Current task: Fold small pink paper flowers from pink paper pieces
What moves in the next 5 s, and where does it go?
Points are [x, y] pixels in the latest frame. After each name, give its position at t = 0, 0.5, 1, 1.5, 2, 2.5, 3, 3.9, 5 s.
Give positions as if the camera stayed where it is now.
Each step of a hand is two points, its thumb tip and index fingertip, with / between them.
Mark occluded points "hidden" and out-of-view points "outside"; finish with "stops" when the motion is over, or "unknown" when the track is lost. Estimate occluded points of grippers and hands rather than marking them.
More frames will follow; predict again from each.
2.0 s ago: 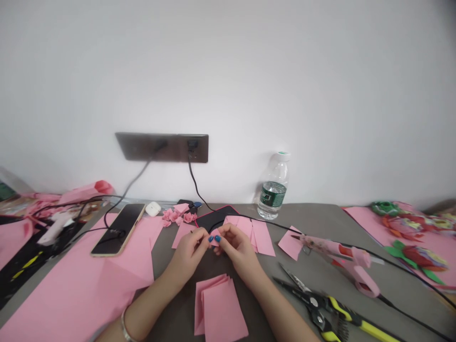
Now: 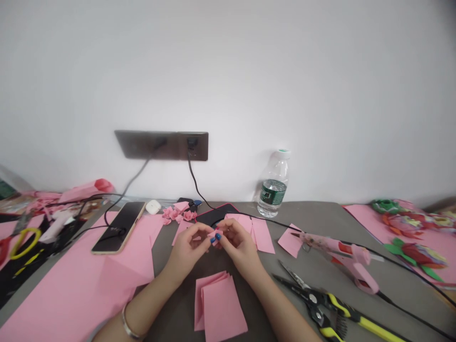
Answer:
small folded pink paper piece: [216, 237] [213, 241] [214, 242] [215, 246] [215, 247] [216, 242] [216, 240] [218, 242] [213, 238]
left hand: [214, 235]/[214, 235] [211, 233]/[206, 232] [211, 238]/[209, 239] [214, 240]/[211, 243] [215, 239]/[212, 242] [215, 240]/[213, 239] [211, 236]/[209, 239] [216, 240]/[214, 242] [213, 235]/[205, 249]
right hand: [217, 232]/[218, 231] [214, 234]/[216, 237] [215, 237]/[217, 237] [216, 240]/[219, 240] [214, 239]/[217, 241] [217, 233]/[217, 238] [218, 232]/[214, 235] [216, 231]/[221, 242] [216, 233]/[216, 234]

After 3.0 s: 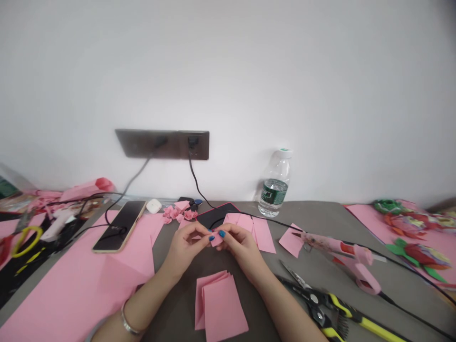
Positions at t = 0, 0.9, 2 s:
left hand: [212, 235]/[210, 239] [217, 240]/[214, 241] [214, 235]/[206, 248]
right hand: [219, 231]/[215, 235] [217, 231]/[222, 241] [217, 232]/[217, 233]

